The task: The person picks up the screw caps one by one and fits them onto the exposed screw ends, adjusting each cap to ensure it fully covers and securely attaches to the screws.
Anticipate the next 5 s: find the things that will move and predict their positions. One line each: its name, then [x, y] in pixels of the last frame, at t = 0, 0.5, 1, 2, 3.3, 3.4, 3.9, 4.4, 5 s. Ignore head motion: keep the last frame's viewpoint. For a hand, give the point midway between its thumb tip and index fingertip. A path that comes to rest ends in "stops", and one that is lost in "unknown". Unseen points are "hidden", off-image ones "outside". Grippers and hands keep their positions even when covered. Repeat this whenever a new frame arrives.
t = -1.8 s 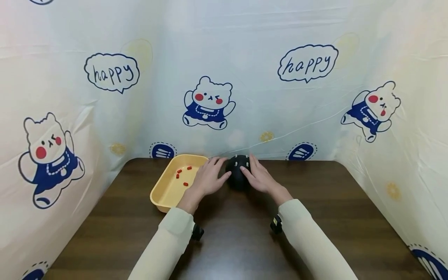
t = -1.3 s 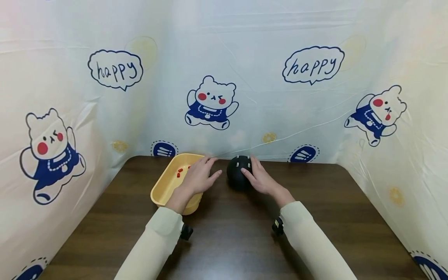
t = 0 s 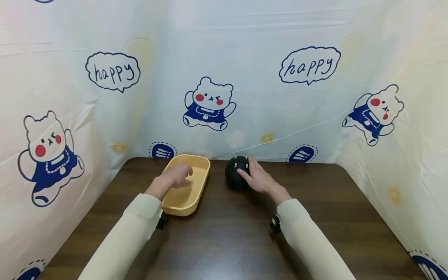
small red screw cap: hidden hidden hidden [185, 188] [194, 184] [196, 183] [201, 182] [203, 178] [210, 169]
left hand: [184, 179] [181, 185] [178, 187] [181, 187] [188, 182] [189, 181] [194, 179] [196, 175] [204, 166]

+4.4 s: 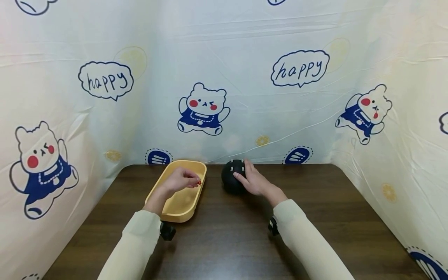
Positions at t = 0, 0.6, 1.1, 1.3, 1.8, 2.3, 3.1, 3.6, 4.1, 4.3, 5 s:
small red screw cap: [199, 183] [205, 173] [211, 169] [213, 166] [219, 163] [224, 162] [232, 160] [236, 159] [239, 157] [239, 157] [241, 159]
left hand: [193, 180] [200, 170] [204, 166] [206, 164] [212, 161] [216, 160] [225, 157] [229, 156] [232, 156] [234, 155] [236, 158]

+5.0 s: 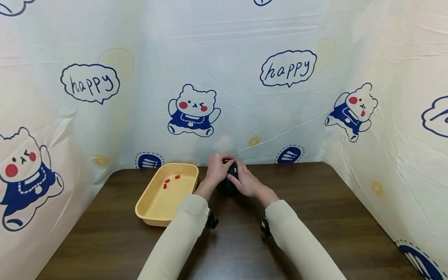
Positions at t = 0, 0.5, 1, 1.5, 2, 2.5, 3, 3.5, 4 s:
left hand: [228, 159] [229, 159] [229, 161] [229, 161] [227, 160] [221, 161] [212, 163] [199, 163] [187, 163]

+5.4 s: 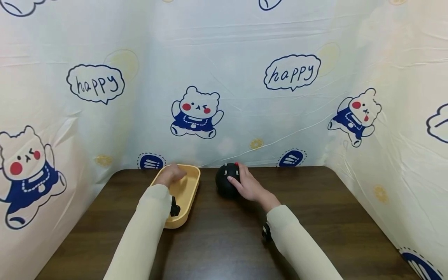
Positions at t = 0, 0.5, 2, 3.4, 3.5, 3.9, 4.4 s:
small red screw cap: [179, 178] [179, 178] [183, 182] [195, 178] [195, 178] [200, 172] [210, 166]
left hand: [174, 175] [176, 178] [176, 183] [189, 177] [189, 176] [192, 170] [203, 163]

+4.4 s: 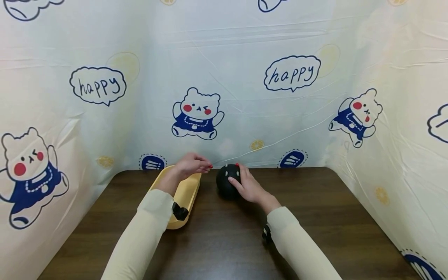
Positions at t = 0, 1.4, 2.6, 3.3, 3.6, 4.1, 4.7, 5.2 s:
small red screw cap: [210, 166] [226, 166] [235, 169] [237, 171] stops
left hand: [204, 164] [220, 164] [230, 168] [231, 170] [232, 172] [232, 172] [228, 171] [218, 169]

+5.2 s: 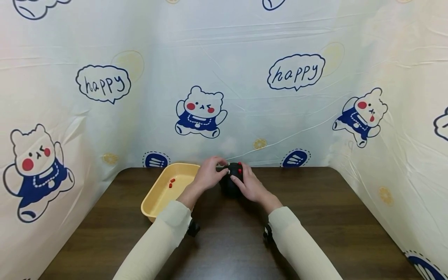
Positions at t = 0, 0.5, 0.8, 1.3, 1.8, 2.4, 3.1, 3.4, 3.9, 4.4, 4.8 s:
small red screw cap: [172, 180] [172, 180] hidden hidden hidden hidden hidden hidden hidden hidden [184, 184]
left hand: [221, 167] [209, 166] [199, 166] [182, 167] [175, 173] [176, 181] [169, 180] [168, 182] [172, 182] [171, 182] [177, 184]

